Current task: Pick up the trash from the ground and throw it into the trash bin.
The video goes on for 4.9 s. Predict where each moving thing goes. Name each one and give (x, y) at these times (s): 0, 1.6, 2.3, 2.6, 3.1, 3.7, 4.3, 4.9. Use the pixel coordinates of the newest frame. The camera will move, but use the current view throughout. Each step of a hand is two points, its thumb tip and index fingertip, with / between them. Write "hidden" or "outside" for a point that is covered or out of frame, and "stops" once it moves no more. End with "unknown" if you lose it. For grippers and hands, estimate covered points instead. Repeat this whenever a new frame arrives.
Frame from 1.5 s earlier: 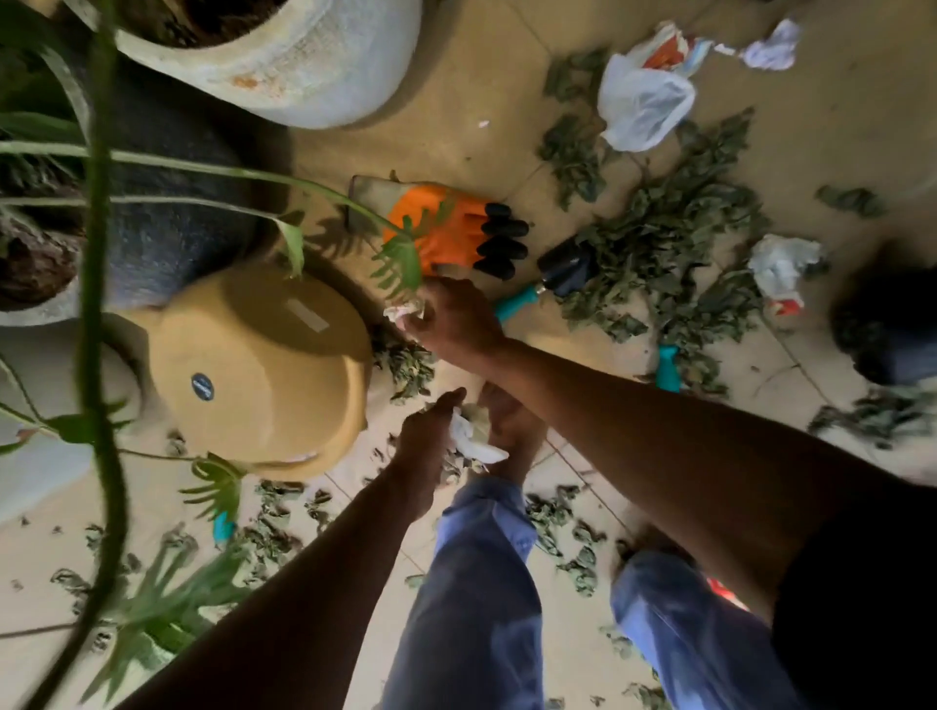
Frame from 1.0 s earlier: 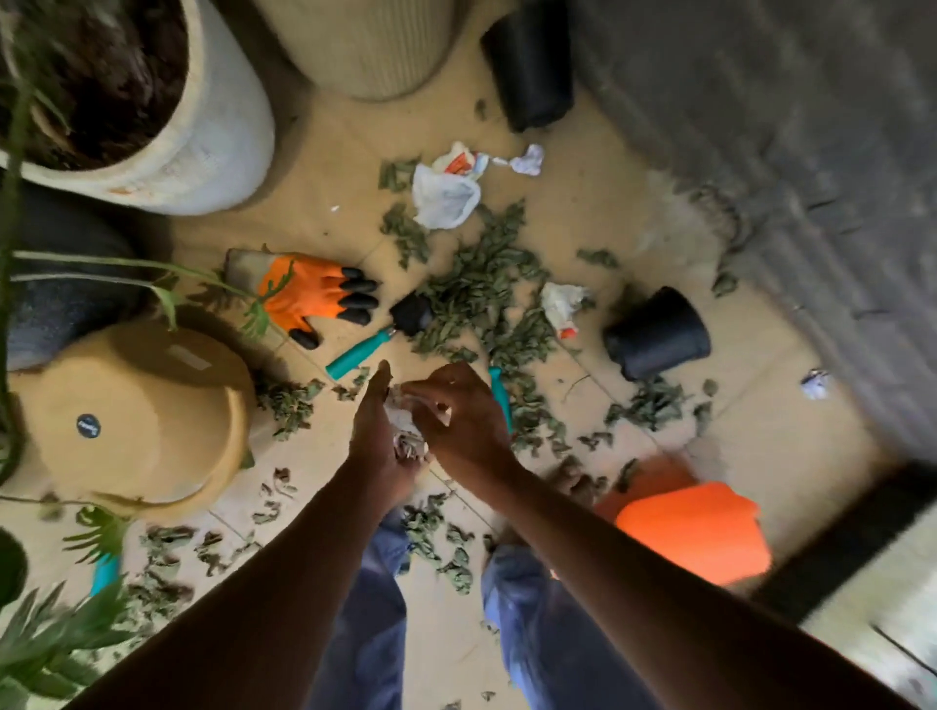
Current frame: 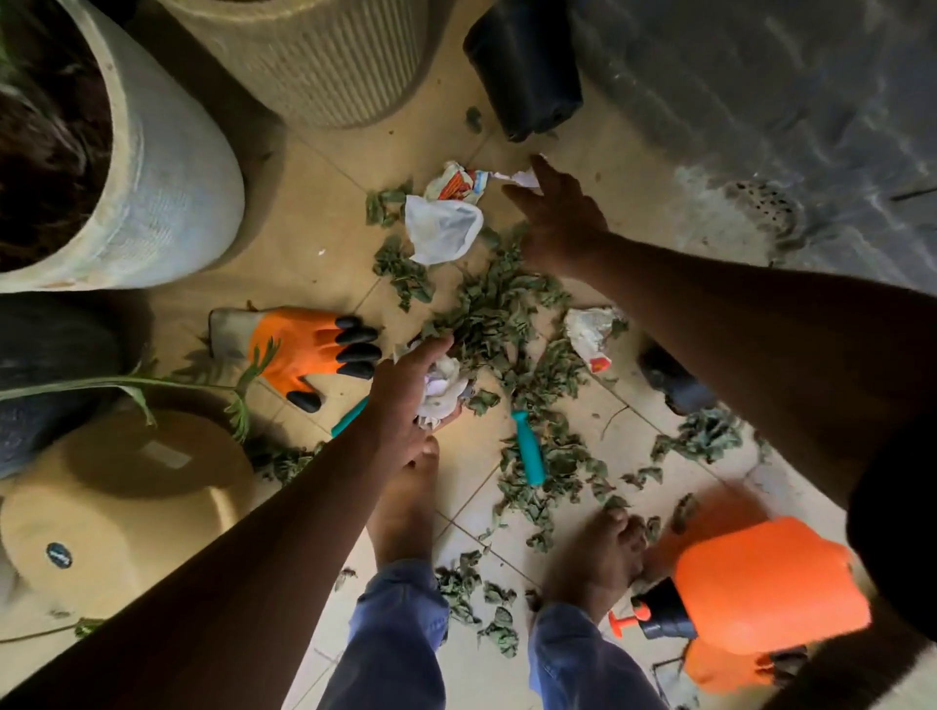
bunch of crumpled paper scraps: (441, 389) (570, 494) (540, 457) (626, 433) (728, 527) (746, 479) (706, 497) (676, 530)
crumpled white paper with red corner: (590, 335) (590, 335) (585, 441) (642, 478) (708, 541) (724, 489) (684, 503) (663, 539)
small blue and white wrapper: (902, 391) (902, 391) (902, 391) (902, 391) (902, 391) (868, 417) (835, 443) (731, 515)
left hand: (460, 343)/(454, 357) (594, 459)/(592, 454) (565, 407)/(560, 418) (677, 434)/(663, 448) (746, 514)/(734, 502) (778, 471)/(763, 468) (728, 487)/(722, 482) (697, 484)/(712, 498)
right hand: (534, 247)/(512, 186) (601, 399)/(595, 371) (599, 471)/(609, 435) (634, 482)/(648, 439) (817, 479)/(812, 454) (877, 444)/(888, 404) (837, 447)/(844, 445) (723, 501)/(727, 505)

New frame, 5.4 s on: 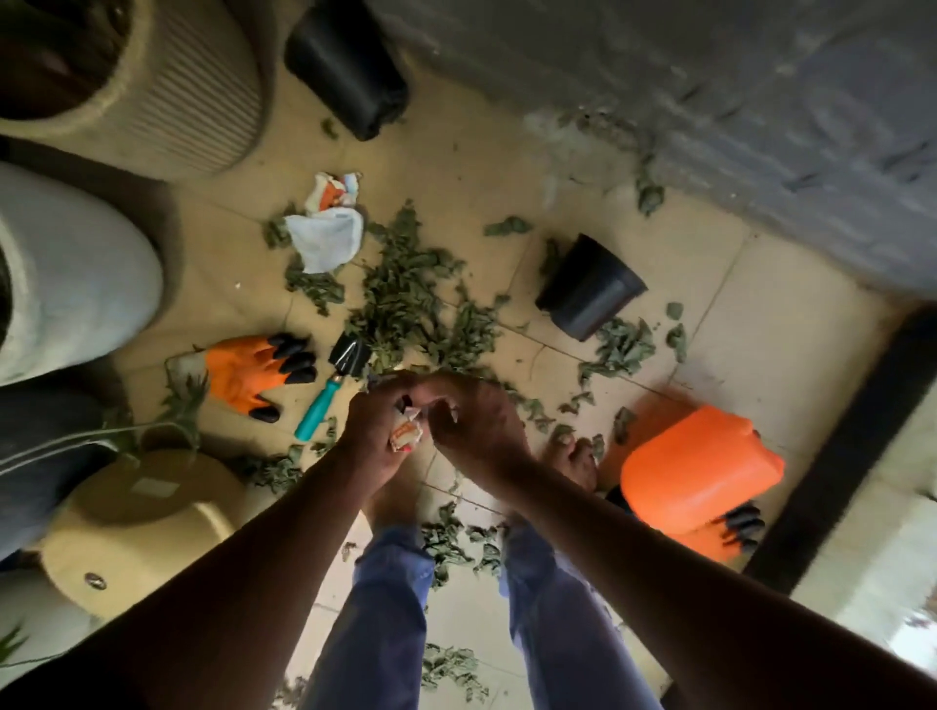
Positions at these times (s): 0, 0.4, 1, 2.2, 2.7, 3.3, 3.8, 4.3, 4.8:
bunch of crumpled paper scraps: (406, 429) (376, 381) (376, 420) (346, 527) outside outside outside outside outside
crumpled white paper with red corner: (406, 433) (346, 393) (322, 438) outside outside outside outside outside outside
white tissue sheet: (325, 237) (326, 238) (354, 227) (270, 517) outside outside outside outside outside
orange and white wrapper: (332, 192) (332, 192) hidden hidden hidden hidden hidden outside outside
left hand: (431, 385)/(427, 388) (365, 347)/(358, 342) (343, 391)/(341, 380) (165, 600)/(209, 584) outside outside outside outside outside
right hand: (441, 408)/(412, 396) (340, 265)/(332, 240) (363, 234)/(336, 185) (176, 613)/(135, 524) outside outside outside outside outside

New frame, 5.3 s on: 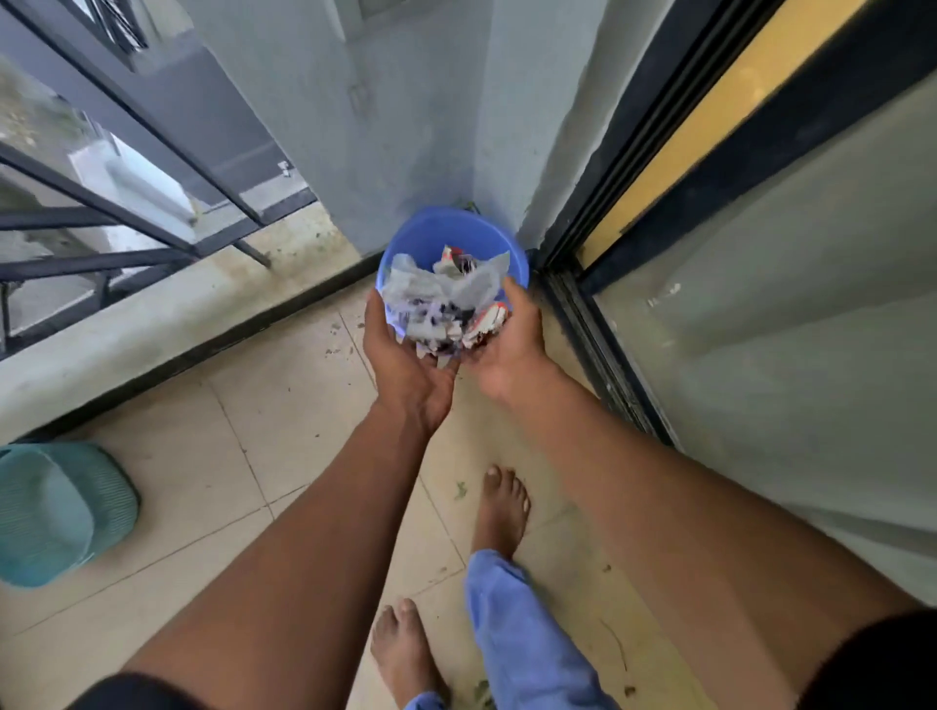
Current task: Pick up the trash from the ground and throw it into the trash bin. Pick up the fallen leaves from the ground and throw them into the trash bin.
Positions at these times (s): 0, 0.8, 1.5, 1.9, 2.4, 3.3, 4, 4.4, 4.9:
white tissue sheet: (461, 284) (459, 333) (459, 333) hidden hidden hidden hidden hidden hidden
left hand: (382, 291)/(432, 286) (479, 360)/(492, 357) (526, 697)/(521, 702) outside outside outside outside outside outside
right hand: (500, 277)/(462, 278) (522, 363)/(510, 365) outside outside outside outside outside outside outside

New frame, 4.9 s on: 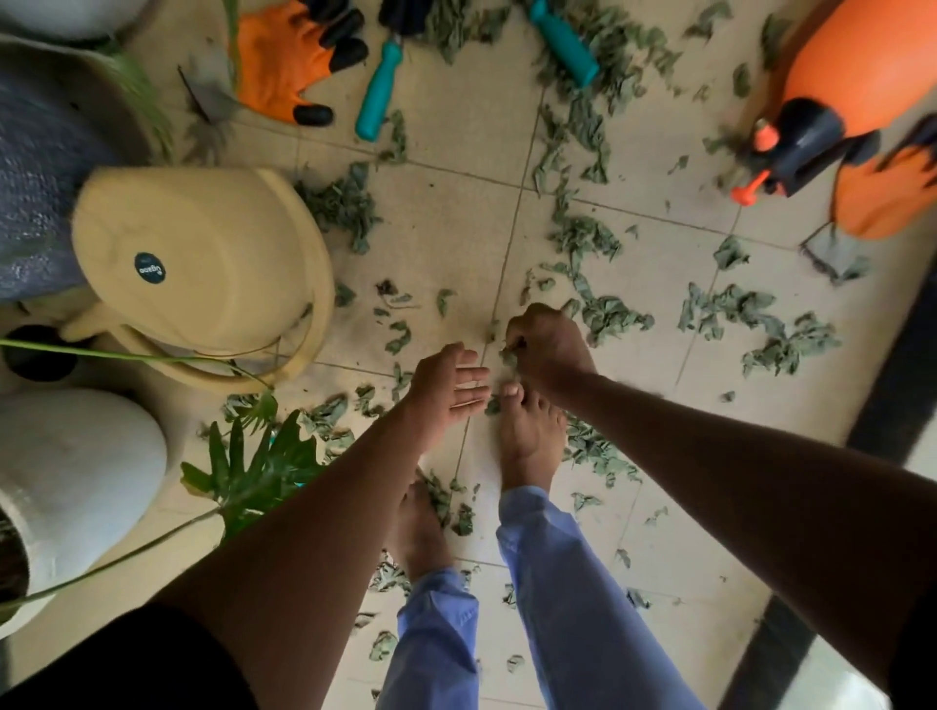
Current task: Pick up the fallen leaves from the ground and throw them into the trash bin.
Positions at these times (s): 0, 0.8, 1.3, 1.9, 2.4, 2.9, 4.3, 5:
handful of dried green leaves: (514, 348) (476, 403) (468, 422) (423, 481) (436, 606) (464, 625) outside outside
left hand: (458, 349)/(479, 362) (482, 364)/(486, 376) (478, 378)/(488, 393) (439, 390)/(480, 401) (455, 483)/(453, 511) (472, 552)/(481, 551) (515, 610)/(532, 636) (437, 677)/outside
right hand: (533, 352)/(515, 351) (581, 352)/(564, 322) (593, 335)/(578, 324) (435, 459)/(428, 426) (541, 538)/(534, 493) (594, 479)/(549, 435) (524, 670)/(504, 654) (557, 687)/(539, 638)

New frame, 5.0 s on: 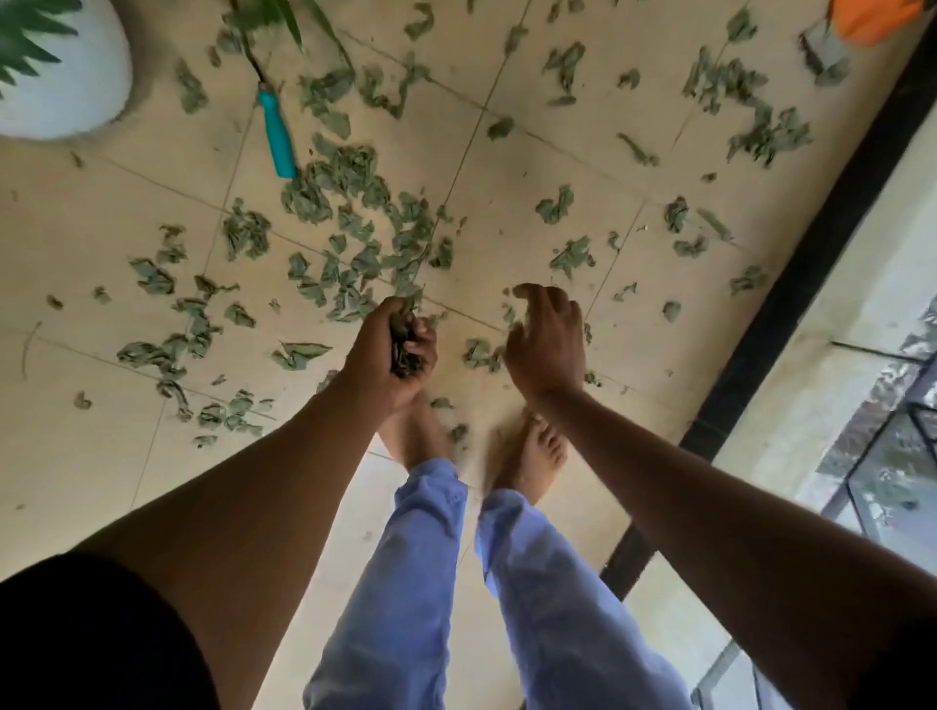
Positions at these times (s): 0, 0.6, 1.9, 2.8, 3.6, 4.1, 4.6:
handful of dried green leaves: (404, 341) (423, 401) (432, 383) (446, 396) (449, 419) (479, 422) (495, 408)
left hand: (411, 306)/(411, 320) (442, 374)/(430, 378) (437, 353)/(438, 364) (461, 357)/(461, 380) (469, 390)/(461, 402) (495, 397)/(499, 407) (505, 378)/(511, 397)
right hand: (530, 336)/(520, 289) (490, 373)/(465, 342) (503, 349)/(486, 329) (468, 385)/(464, 389) (540, 404)/(530, 380) (523, 399)/(527, 395) (559, 408)/(544, 397)

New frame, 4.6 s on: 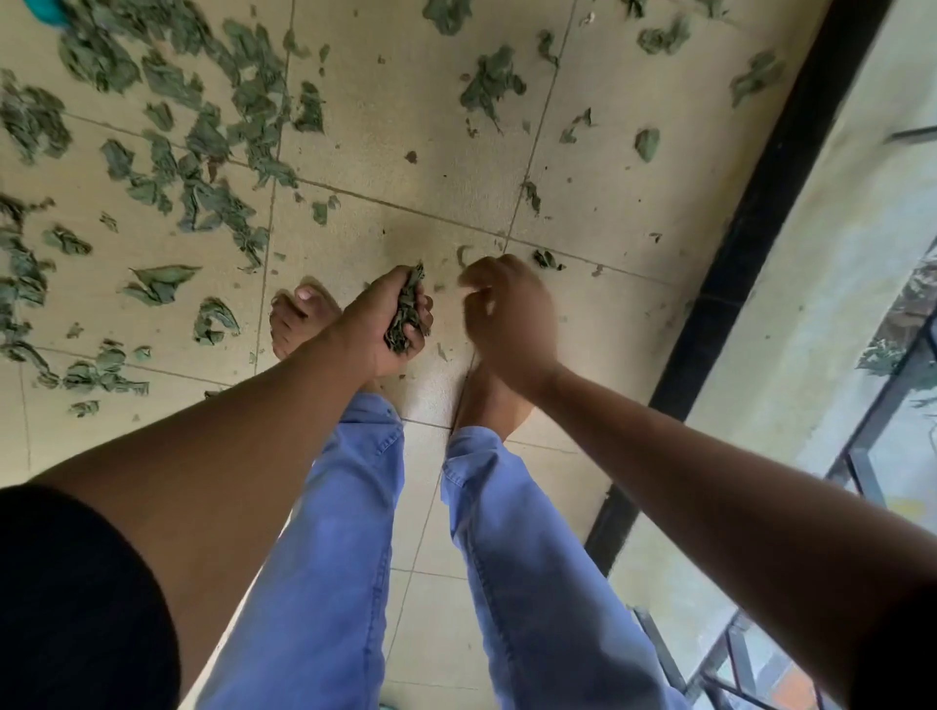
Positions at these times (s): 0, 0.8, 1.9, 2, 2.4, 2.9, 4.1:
handful of dried green leaves: (406, 310) (369, 337) (276, 413) (294, 418) (314, 457) (293, 446) (224, 483)
left hand: (414, 270)/(421, 292) (387, 300)/(382, 317) (279, 362)/(259, 394) (296, 372)/(276, 404) (319, 416)/(301, 447) (292, 404)/(278, 434) (203, 431)/(201, 455)
right hand: (483, 294)/(463, 282) (465, 256)/(456, 244) (266, 397)/(233, 392) (338, 365)/(301, 353) (398, 359)/(355, 333) (361, 377)/(312, 352) (197, 463)/(202, 460)

